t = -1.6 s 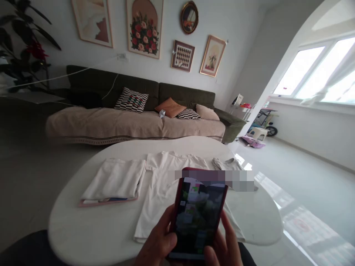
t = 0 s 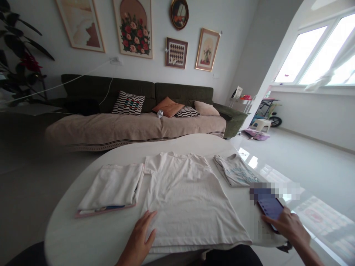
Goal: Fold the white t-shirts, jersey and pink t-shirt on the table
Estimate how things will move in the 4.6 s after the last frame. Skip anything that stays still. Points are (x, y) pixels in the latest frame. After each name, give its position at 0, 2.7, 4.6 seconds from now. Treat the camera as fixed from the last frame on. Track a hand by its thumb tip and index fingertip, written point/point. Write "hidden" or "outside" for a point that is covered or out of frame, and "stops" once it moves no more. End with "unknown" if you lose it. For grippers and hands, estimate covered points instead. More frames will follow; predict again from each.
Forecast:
smartphone in maroon case: (270, 208) (253, 211) (253, 211)
white t-shirt with pink print: (186, 199) (196, 186) (193, 191)
left hand: (152, 229)/(157, 214) (153, 208)/(160, 201) (172, 150)/(170, 150)
right hand: (266, 210)/(281, 209) (266, 193)/(262, 191) unknown

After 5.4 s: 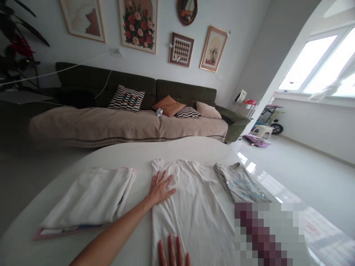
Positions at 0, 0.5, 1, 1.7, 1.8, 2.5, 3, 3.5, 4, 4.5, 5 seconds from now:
white t-shirt with pink print: (190, 211) (190, 211) (183, 203) (183, 216) (182, 219) (175, 216) (176, 213) (176, 213) (176, 210) stops

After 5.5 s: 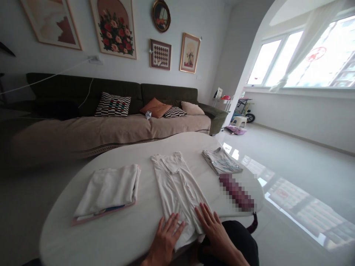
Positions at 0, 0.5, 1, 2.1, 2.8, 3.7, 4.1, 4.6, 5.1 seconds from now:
white t-shirt with pink print: (177, 194) (173, 196) (168, 200) (167, 199) (171, 175) (182, 200) (182, 193) (184, 192) (183, 195)

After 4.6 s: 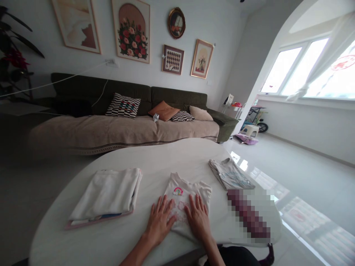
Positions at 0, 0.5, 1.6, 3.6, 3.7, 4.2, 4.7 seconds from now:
white t-shirt with pink print: (187, 207) (186, 211) (186, 211) (240, 167) (240, 168) (234, 172) (232, 177)
left hand: (175, 218)/(174, 203) (173, 231)/(173, 212) (170, 231)/(175, 213) (228, 168)/(220, 160) (228, 169)/(219, 162) (193, 186)/(189, 181) (123, 200)/(121, 197)
right hand: (187, 209)/(191, 197) (185, 188)/(184, 189) (165, 180)/(165, 174) (250, 166)/(249, 163) (250, 167)/(249, 163) (221, 184)/(222, 175) (223, 182)/(221, 177)

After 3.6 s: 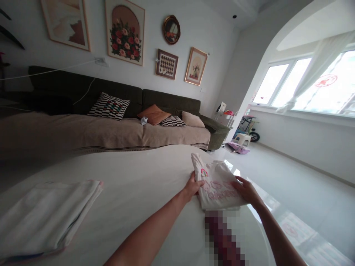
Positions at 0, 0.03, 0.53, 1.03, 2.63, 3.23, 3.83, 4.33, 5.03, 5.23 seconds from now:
white t-shirt with pink print: (219, 185) (220, 186) (214, 190) (212, 196) (188, 195) (184, 194) stops
white number 7 jersey: (47, 216) (47, 216) (47, 216) (47, 216) (47, 216) (55, 214) (9, 215) (32, 250) (90, 226) (106, 245)
left hand: (205, 185)/(199, 174) (206, 186)/(198, 176) (156, 211)/(155, 202) (30, 241)/(43, 229) (13, 237)/(25, 224) (12, 249)/(30, 239) outside outside outside outside
right hand: (233, 183)/(233, 178) (233, 183)/(233, 178) (200, 203)/(203, 191) (202, 200)/(202, 194) (186, 199)/(186, 195) (66, 235)/(71, 222) (33, 211)/(26, 200) (68, 172)/(102, 173) outside outside

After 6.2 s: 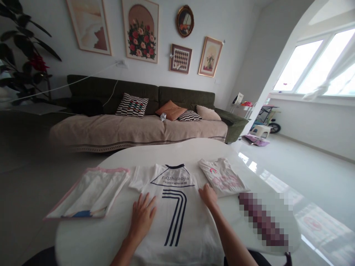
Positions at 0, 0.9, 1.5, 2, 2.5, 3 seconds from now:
left hand: (152, 208)/(155, 198) (163, 191)/(159, 180) (168, 188)/(164, 177) (165, 200)/(163, 187) stops
right hand: (200, 189)/(203, 189) (180, 192)/(182, 182) (184, 208)/(186, 195) (193, 201)/(193, 195) (181, 169)/(184, 164) (156, 167)/(159, 162)

